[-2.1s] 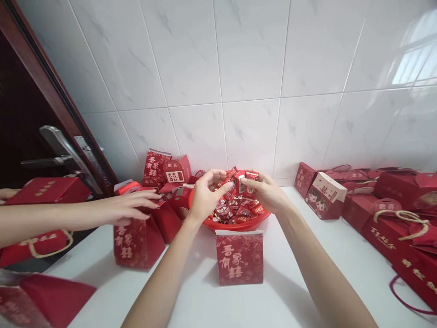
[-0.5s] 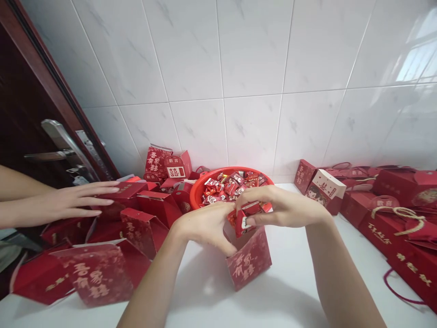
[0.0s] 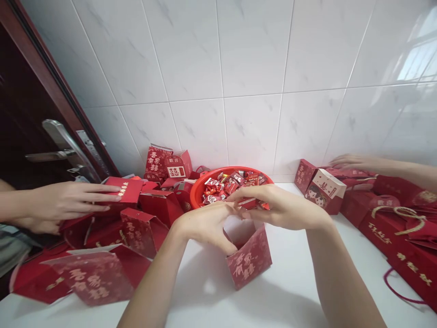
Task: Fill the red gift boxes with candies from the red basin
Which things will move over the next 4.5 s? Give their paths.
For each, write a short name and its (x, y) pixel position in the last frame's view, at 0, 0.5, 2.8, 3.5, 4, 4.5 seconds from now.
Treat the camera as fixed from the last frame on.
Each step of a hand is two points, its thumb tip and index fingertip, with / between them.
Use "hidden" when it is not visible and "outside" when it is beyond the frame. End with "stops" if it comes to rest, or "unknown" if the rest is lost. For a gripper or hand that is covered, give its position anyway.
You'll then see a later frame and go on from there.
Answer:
red floral gift box with gold characters: (248, 253) (248, 253) (253, 243) (257, 233) (246, 227) (259, 225)
left hand: (236, 251)/(250, 224) (235, 249)/(253, 221) (241, 229)/(253, 232) (239, 203)/(252, 177) (236, 192)/(239, 195) (237, 192)/(241, 185)
right hand: (246, 213)/(227, 210) (235, 208)/(216, 196) unknown

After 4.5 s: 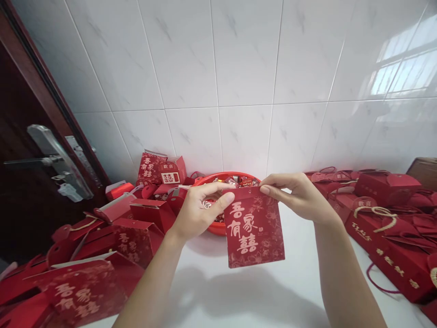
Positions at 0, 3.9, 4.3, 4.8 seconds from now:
red floral gift box with gold characters: (254, 227) (303, 189) stops
red floral gift box with gold characters: (83, 291) (219, 268) (227, 258) (227, 259)
left hand: (233, 196)/(237, 189) (219, 237)/(233, 245) (235, 225)/(248, 225) (231, 220)/(232, 197)

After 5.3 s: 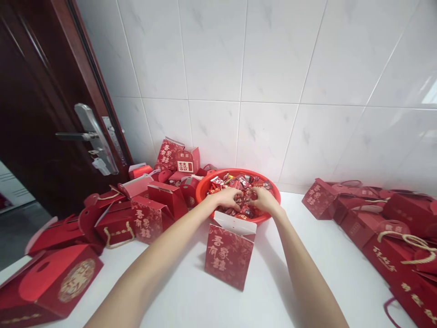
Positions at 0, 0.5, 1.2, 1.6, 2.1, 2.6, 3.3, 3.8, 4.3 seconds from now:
left hand: (238, 211)/(242, 201) (241, 200)/(241, 197) (243, 196)/(240, 192) (240, 195)/(244, 196) (248, 190)/(250, 187) (250, 177)/(249, 182) (254, 212)/(258, 203) (234, 185)/(236, 185) (252, 204)/(248, 203)
right hand: (250, 202)/(248, 192) (255, 184)/(259, 185) (259, 179)/(260, 180) (259, 180)/(260, 179) (259, 180)/(260, 181) (252, 181)/(252, 182) (268, 178)/(271, 176) stops

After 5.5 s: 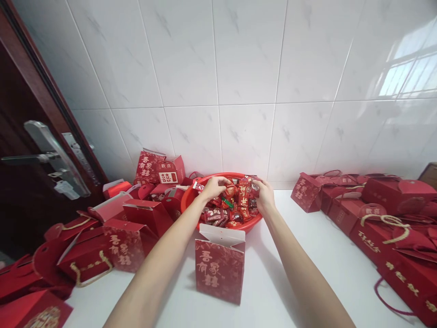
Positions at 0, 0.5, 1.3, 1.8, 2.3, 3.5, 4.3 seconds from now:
green wrapped candy: (227, 202) (227, 202) (232, 206) (226, 183) (220, 182) hidden hidden
left hand: (223, 188)/(230, 185) (218, 183)/(226, 177) (229, 206)/(235, 207) (232, 185)/(232, 187) (220, 184)/(226, 183) (227, 206)/(232, 203) (232, 205)/(234, 201)

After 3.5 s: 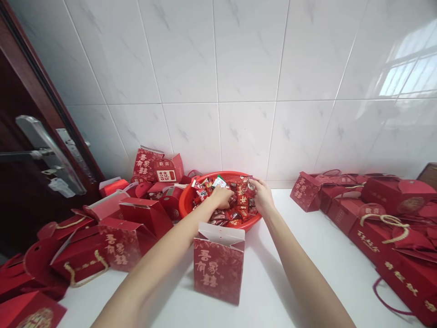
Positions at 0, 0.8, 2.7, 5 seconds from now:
red floral gift box with gold characters: (218, 267) (218, 267) (218, 267) (229, 264)
handful of red wrapped candies: (246, 189) (246, 188) (248, 187) (229, 220)
right hand: (249, 180)/(251, 179) (249, 180)/(251, 178) (249, 176)/(255, 177) (227, 214)/(215, 212)

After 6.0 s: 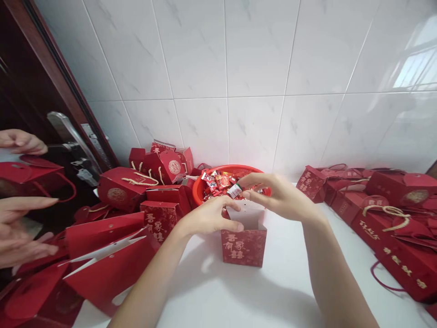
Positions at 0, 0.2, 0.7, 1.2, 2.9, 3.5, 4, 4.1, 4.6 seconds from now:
red floral gift box with gold characters: (244, 241) (251, 238) (261, 233) (264, 232) hidden (337, 205) stops
plain red gift box with window: (115, 273) (115, 273) (115, 273) (115, 273) (115, 273) (127, 272) (191, 272) (214, 263) (224, 244)
left hand: (243, 227)/(244, 212) (248, 220)/(251, 214) (250, 215)/(261, 203) (254, 216)/(258, 217) (254, 220)/(259, 218) (146, 232)/(156, 217) (212, 222)/(222, 221) (228, 220)/(240, 216) (214, 207)/(220, 208)
right hand: (245, 192)/(235, 191) (256, 197)/(246, 176) (269, 211)/(265, 213) (272, 211)/(272, 219) unknown

